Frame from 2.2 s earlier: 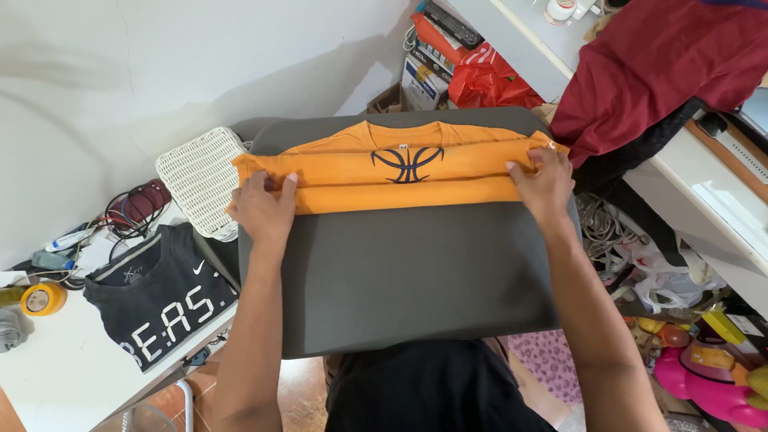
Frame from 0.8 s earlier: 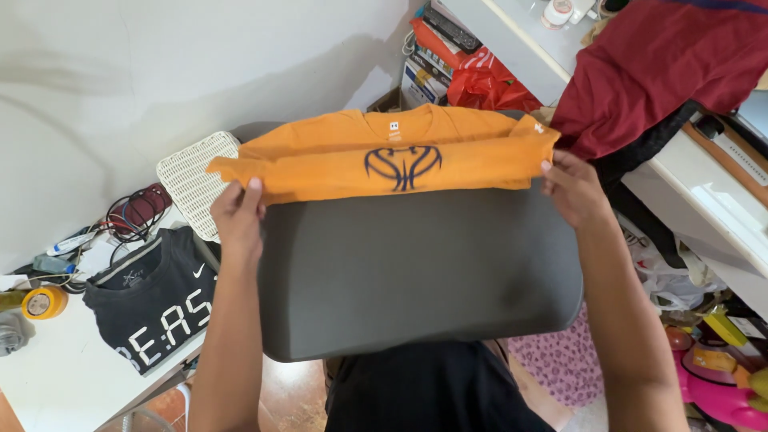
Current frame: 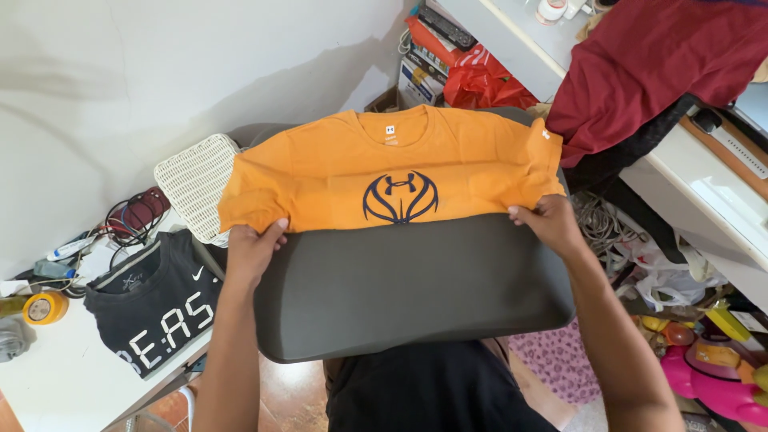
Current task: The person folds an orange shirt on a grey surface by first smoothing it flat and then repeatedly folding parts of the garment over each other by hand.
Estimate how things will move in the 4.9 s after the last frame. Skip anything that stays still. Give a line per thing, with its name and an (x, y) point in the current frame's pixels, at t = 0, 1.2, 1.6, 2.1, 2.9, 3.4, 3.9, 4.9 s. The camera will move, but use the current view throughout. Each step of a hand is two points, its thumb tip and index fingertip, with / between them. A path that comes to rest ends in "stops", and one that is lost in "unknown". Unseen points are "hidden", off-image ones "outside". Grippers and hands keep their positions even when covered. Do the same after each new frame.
orange T-shirt: (394, 172) (395, 125) (394, 120) (395, 115) (395, 112) (395, 105) (393, 109) (391, 114)
left hand: (283, 220)/(282, 219) (279, 126)/(283, 128) (276, 121)/(280, 124) (276, 117)/(279, 118) (276, 114)/(280, 117) (273, 109)/(280, 112) (270, 103)/(280, 107) (270, 110)/(276, 118)
right hand: (514, 210)/(515, 211) (506, 121)/(508, 118) (508, 118)/(508, 112) (508, 113)/(508, 108) (508, 108)/(508, 102) (509, 101)/(508, 95) (515, 97)/(512, 86) (511, 100)/(512, 106)

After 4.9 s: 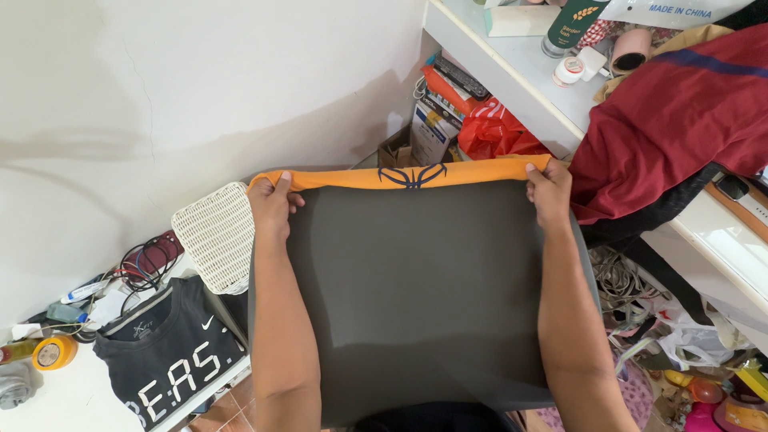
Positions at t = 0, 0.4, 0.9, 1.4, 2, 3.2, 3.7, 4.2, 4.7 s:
orange T-shirt: (407, 176) (408, 180) (409, 206) (408, 240) (413, 261) (407, 263) (409, 275) (403, 265) (398, 262)
left hand: (285, 172)/(291, 179) (286, 179)/(289, 187) (290, 225)/(278, 234) (289, 288)/(263, 282) (290, 320)/(263, 313) (282, 329)/(254, 325) (249, 344)/(225, 343) (358, 272)/(356, 252) (335, 266)/(320, 242)
right hand: (529, 164)/(530, 170) (528, 173)/(531, 176) (530, 216)/(563, 196) (541, 267)/(573, 237) (548, 301)/(570, 276) (543, 306)/(563, 281) (554, 311)/(577, 289) (373, 294)/(365, 274) (342, 273)/(329, 257)

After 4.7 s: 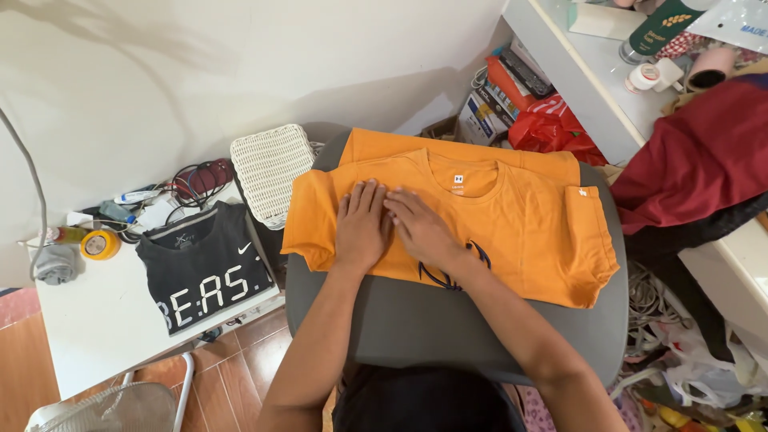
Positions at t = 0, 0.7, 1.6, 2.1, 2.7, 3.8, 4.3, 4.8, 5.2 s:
orange T-shirt: (451, 221) (451, 221) (453, 223) (451, 222) (448, 217) (451, 219) (454, 221) (464, 224) (467, 222)
left hand: (389, 213)/(380, 187) (389, 212)/(372, 183) (295, 228)/(279, 206) (387, 191)/(381, 170) (388, 192)/(378, 165) (355, 194)/(328, 168) (409, 217)/(396, 186) (414, 219)/(403, 189) (509, 244)/(508, 211)
right hand: (396, 220)/(387, 202) (400, 185)/(402, 164) (374, 214)/(372, 182) (401, 184)/(405, 160) (412, 157)/(416, 152) (393, 173)/(395, 161) (420, 226)/(418, 200) (479, 247)/(489, 215) (500, 247)/(511, 214)

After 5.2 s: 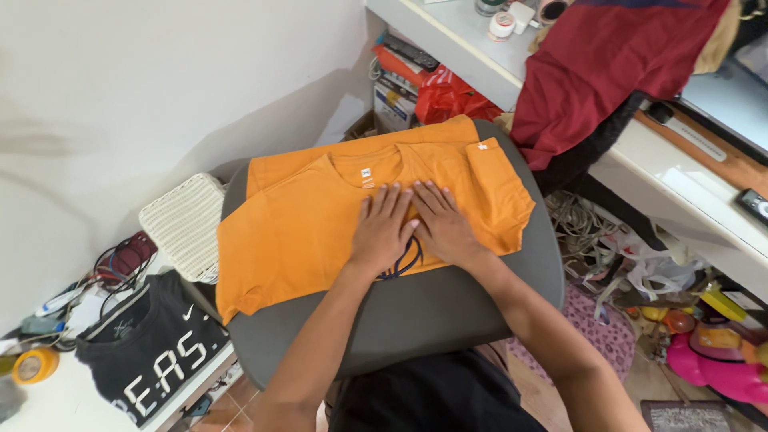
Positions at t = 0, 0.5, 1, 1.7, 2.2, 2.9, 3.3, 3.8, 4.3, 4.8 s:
left hand: (417, 219)/(407, 190) (413, 220)/(403, 191) (414, 220)/(405, 195) (415, 168)/(400, 156) (405, 164)/(400, 159) (427, 168)/(418, 141) (432, 173)/(416, 143) (470, 173)/(466, 146) (453, 168)/(437, 136) (450, 171)/(443, 143)
right hand: (415, 225)/(413, 191) (513, 199)/(508, 182) (510, 214)/(520, 219) (458, 150)/(464, 142) (466, 145)/(465, 139) (468, 135)/(475, 133) (488, 138)/(499, 138) (495, 143)/(507, 144) (506, 144)/(514, 148) (508, 142)/(515, 138)

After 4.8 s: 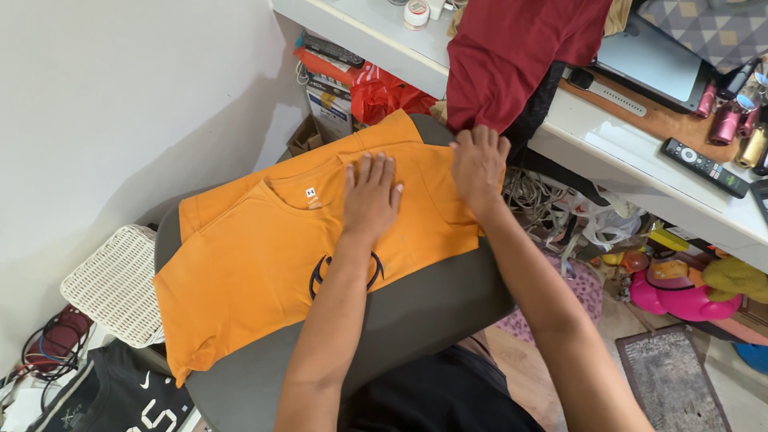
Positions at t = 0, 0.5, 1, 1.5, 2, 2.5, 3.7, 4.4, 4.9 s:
left hand: (398, 184)/(387, 156) (391, 182)/(375, 155) (402, 187)/(374, 154) (402, 188)/(373, 153) (414, 198)/(398, 160) (414, 198)/(393, 158) (406, 191)/(382, 154) (414, 200)/(401, 160) (424, 208)/(405, 161)
right hand: (451, 146)/(457, 142) (404, 163)/(412, 148) (410, 149)/(421, 147) (436, 141)/(453, 149) (476, 165)/(486, 167) (474, 162)/(480, 155) (424, 144)/(432, 146) (457, 176)/(477, 149) (469, 172)/(476, 171)

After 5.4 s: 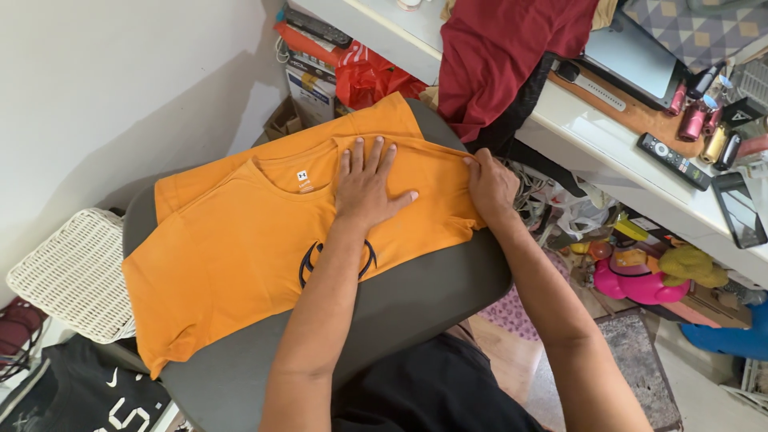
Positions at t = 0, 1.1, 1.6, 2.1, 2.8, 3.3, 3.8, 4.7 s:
orange T-shirt: (310, 220) (311, 221) (309, 220) (319, 220) (323, 220) (327, 222) (322, 223) (314, 230)
left hand: (414, 195)/(390, 145) (413, 197)/(386, 145) (408, 195)/(383, 144) (392, 192)/(388, 159) (349, 240)/(337, 204) (305, 228)/(275, 199) (293, 215)/(256, 186) (260, 261)/(233, 232)
right hand: (468, 158)/(477, 163) (406, 137)/(410, 129) (412, 181)/(406, 158) (395, 190)/(393, 160) (363, 223)/(363, 184) (353, 216)/(356, 178) (348, 200)/(356, 158) (288, 272)/(276, 231)

